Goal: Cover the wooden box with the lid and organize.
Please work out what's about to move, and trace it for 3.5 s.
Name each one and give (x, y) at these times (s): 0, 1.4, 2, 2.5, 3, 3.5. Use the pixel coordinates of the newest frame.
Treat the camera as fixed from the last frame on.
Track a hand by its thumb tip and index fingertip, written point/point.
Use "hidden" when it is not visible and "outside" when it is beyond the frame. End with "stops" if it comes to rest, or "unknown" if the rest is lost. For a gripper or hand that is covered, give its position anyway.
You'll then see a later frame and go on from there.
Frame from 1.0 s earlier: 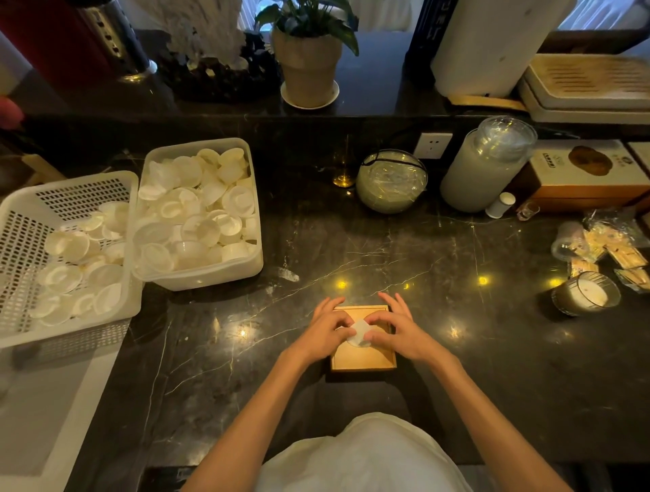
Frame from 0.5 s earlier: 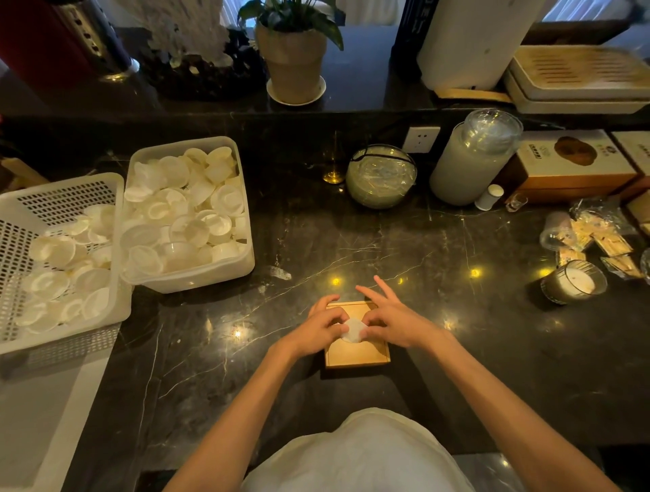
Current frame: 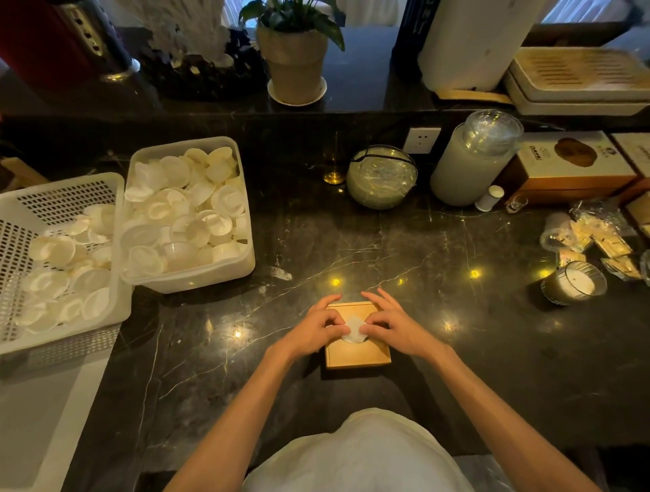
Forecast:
wooden tissue box: (357, 336) (357, 336) (356, 335) (328, 215) (330, 212) (328, 204)
left hand: (351, 329)/(348, 334) (345, 327)/(344, 327) (332, 323)/(329, 312) (298, 197)/(317, 206) (311, 195)/(307, 203) (320, 238)/(309, 209)
right hand: (360, 330)/(361, 339) (363, 324)/(363, 327) (393, 317)/(369, 313) (365, 189)/(342, 200) (360, 190)/(344, 201) (330, 236)/(346, 215)

